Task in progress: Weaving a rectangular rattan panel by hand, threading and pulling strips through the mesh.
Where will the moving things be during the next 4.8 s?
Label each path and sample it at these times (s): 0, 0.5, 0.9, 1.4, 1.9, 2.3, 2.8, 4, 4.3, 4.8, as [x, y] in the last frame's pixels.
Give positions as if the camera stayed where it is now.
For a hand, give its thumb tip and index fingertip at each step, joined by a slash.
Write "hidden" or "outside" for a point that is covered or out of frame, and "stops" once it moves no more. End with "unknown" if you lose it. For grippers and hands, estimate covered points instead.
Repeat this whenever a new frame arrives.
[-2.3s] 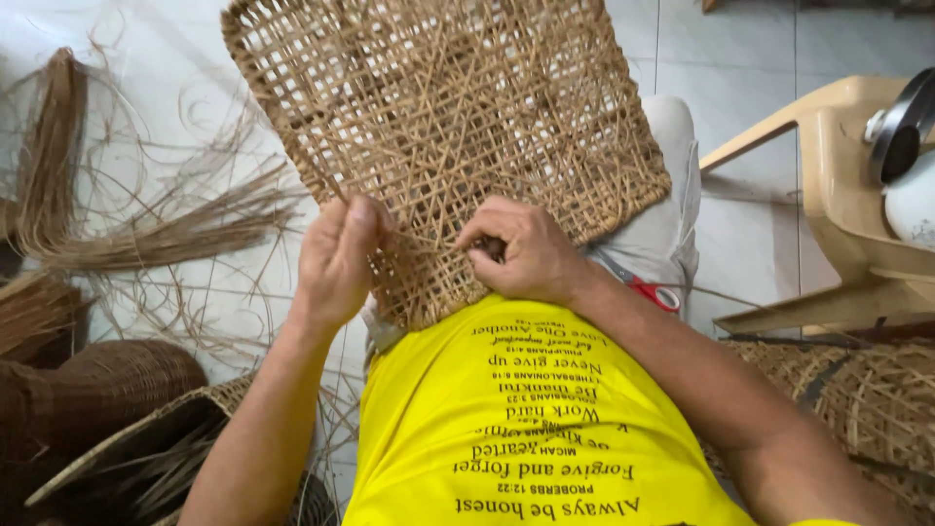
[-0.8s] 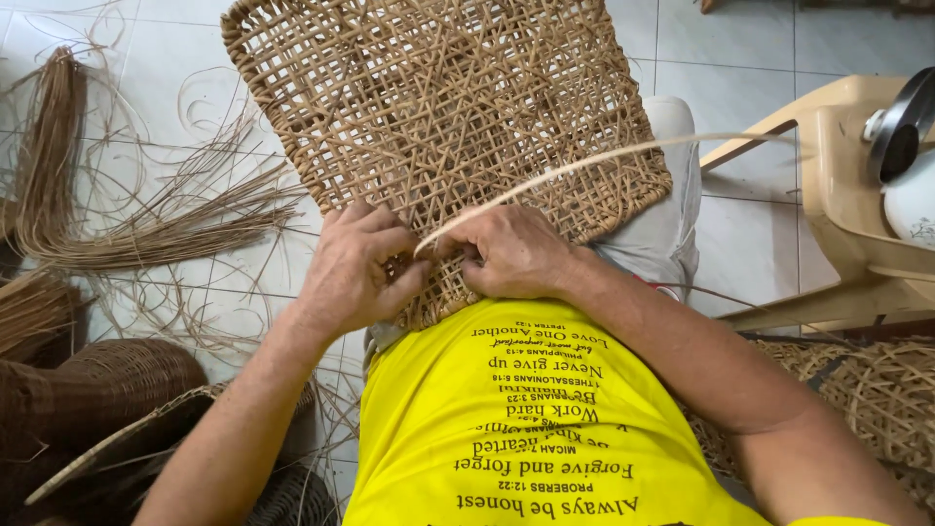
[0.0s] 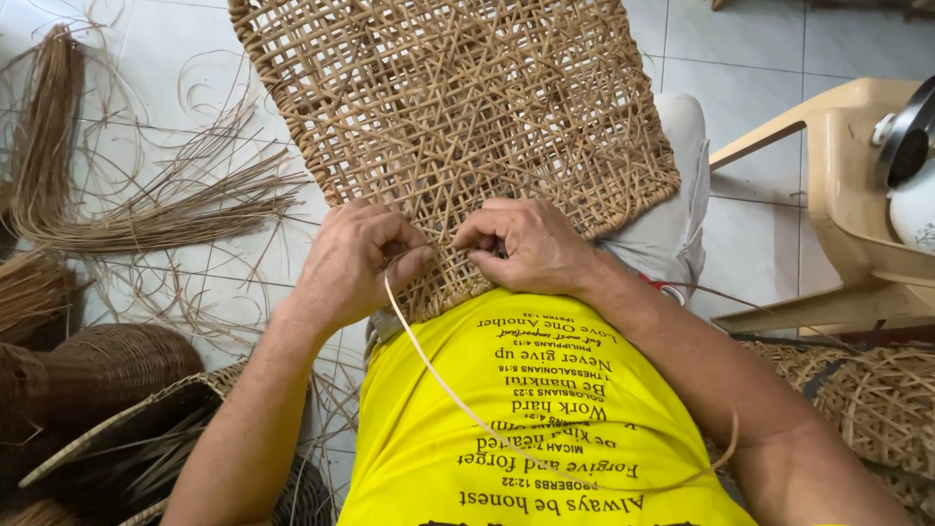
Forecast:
long thin rattan strip: [390, 285] [409, 252] [394, 266] [391, 285] [393, 299] [392, 274] [390, 262] [362, 255] [382, 235] [416, 227]
left hand: [427, 255]/[416, 257] [435, 242]/[424, 237] [428, 248]/[416, 244] [428, 264]/[420, 261] [430, 264]/[418, 265] [417, 245]/[400, 247] [416, 238]/[396, 241] [409, 235]/[394, 239] [432, 238]/[423, 238] [413, 244]/[397, 254]
right hand: [472, 252]/[460, 248] [485, 240]/[473, 237] [494, 247]/[485, 245] [476, 246]/[463, 242] [474, 240]/[458, 245] [469, 242]/[456, 248] [481, 245]/[468, 243] [493, 257]/[483, 252] [492, 256]/[480, 248] [488, 249]/[475, 246]

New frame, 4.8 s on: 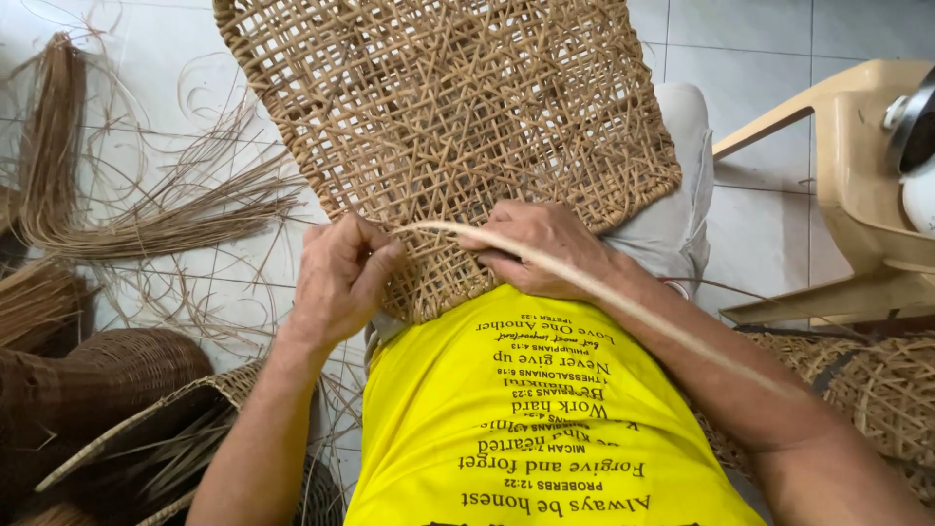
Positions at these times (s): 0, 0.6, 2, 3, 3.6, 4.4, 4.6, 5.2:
long thin rattan strip: [409, 228] [376, 243] [435, 237] [437, 239] [429, 237] [389, 217] [390, 218] [380, 225]
left hand: [407, 245]/[391, 255] [336, 206]/[329, 212] [375, 199]/[367, 210] [375, 216]/[366, 232] [362, 206]/[353, 216] [353, 162]/[343, 165] [341, 156]/[332, 161] [305, 180]/[304, 183]
right hand: [483, 248]/[470, 246] [509, 252]/[490, 250] [574, 262]/[626, 268] [567, 268]/[614, 274] [570, 268]/[621, 276] [483, 227]/[479, 224] stops

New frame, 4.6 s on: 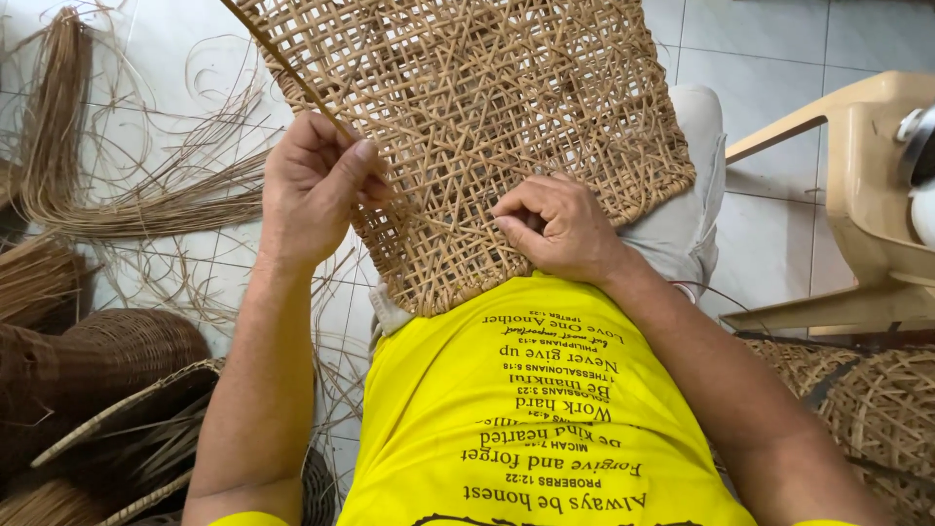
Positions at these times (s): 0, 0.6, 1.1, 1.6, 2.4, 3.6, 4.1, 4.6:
long thin rattan strip: [409, 207] [398, 214] [397, 214] [412, 221] [424, 226] [430, 227] [449, 231] [460, 235]
left hand: [365, 143]/[356, 147] [327, 166]/[326, 169] [324, 173]/[321, 169] [370, 187]/[361, 182] [413, 223]/[407, 220] [419, 230]/[411, 222] [420, 228]/[409, 222] [409, 204]/[414, 199]
right hand: [499, 220]/[496, 218] [500, 222]/[497, 219] [501, 224]/[496, 221] [566, 261]/[567, 266] [495, 251]/[497, 258] [553, 259]/[580, 285] [624, 301]/[665, 311] [683, 300]/[714, 319]

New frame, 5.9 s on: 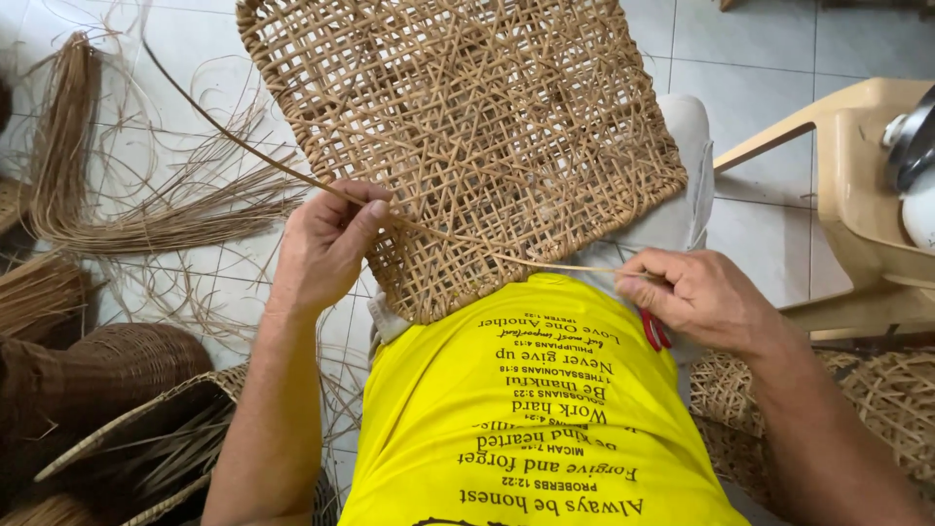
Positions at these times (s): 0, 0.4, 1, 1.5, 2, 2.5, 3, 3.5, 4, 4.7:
long thin rattan strip: [446, 237] [441, 234] [433, 232] [432, 235] [420, 230] [415, 230] [414, 229] [397, 222] [411, 227] [406, 229]
red-handled scissors: [652, 321] [652, 321] [637, 317] [679, 350] [494, 242] [461, 242] [469, 227] [476, 212] [520, 163] [542, 158]
left hand: [379, 205]/[388, 201] [382, 207]/[388, 204] [383, 210]/[390, 207] [405, 216]/[406, 215] [403, 220]/[398, 214] [402, 217]/[398, 212] [403, 217]/[403, 210] [405, 217]/[402, 212] [401, 216]/[400, 209] [419, 227]/[411, 227]
right hand: [622, 294]/[620, 297] [649, 338]/[672, 287] [642, 336]/[642, 298] [723, 367]/[697, 354] [505, 238]/[512, 258] [481, 240]/[503, 243] [488, 235]/[508, 239] [479, 252]/[502, 255] [478, 226]/[480, 234] [472, 234]/[487, 229]

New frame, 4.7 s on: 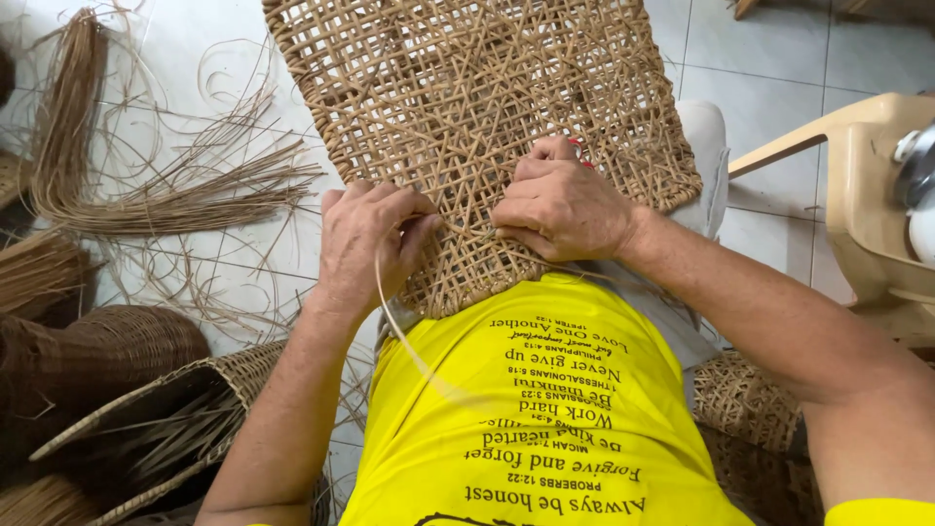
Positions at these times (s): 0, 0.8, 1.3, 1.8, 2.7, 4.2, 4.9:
long thin rattan strip: [424, 222] [391, 218] [387, 211] [396, 220] [397, 223] [423, 198] [426, 204]
left hand: [437, 221]/[429, 220] [446, 218]/[434, 220] [446, 216]/[435, 221] [451, 218]/[436, 220] [456, 226]/[441, 221] [462, 245]/[460, 246] [445, 217]/[431, 207]

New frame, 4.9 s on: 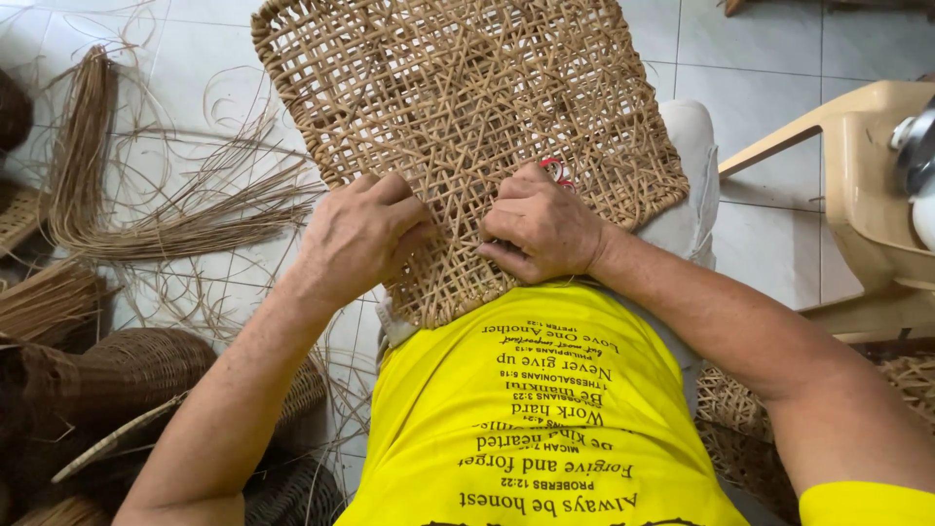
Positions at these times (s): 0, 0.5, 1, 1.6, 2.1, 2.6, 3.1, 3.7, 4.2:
long thin rattan strip: [416, 219] [395, 182] [393, 176] [396, 216] [402, 225] [422, 215] [399, 223] [426, 229] [495, 262]
red-handled scissors: [552, 172] [553, 173] [551, 176] [560, 178] [577, 186] [607, 198] hidden hidden hidden
left hand: [435, 231]/[422, 221] [447, 237]/[431, 233] [446, 239]/[431, 236] [463, 255]/[462, 246] [466, 266]/[458, 251] [462, 256]/[469, 253] [472, 264]/[461, 259] [464, 264]/[465, 257] [480, 271]/[466, 261]
right hand: [477, 251]/[497, 240] [480, 250]/[498, 238] [482, 252]/[499, 244] [487, 249]/[501, 244] [521, 252]/[535, 241] [522, 250]/[534, 242] [525, 248]/[536, 241] [530, 231]/[530, 228] [606, 260]/[602, 236]

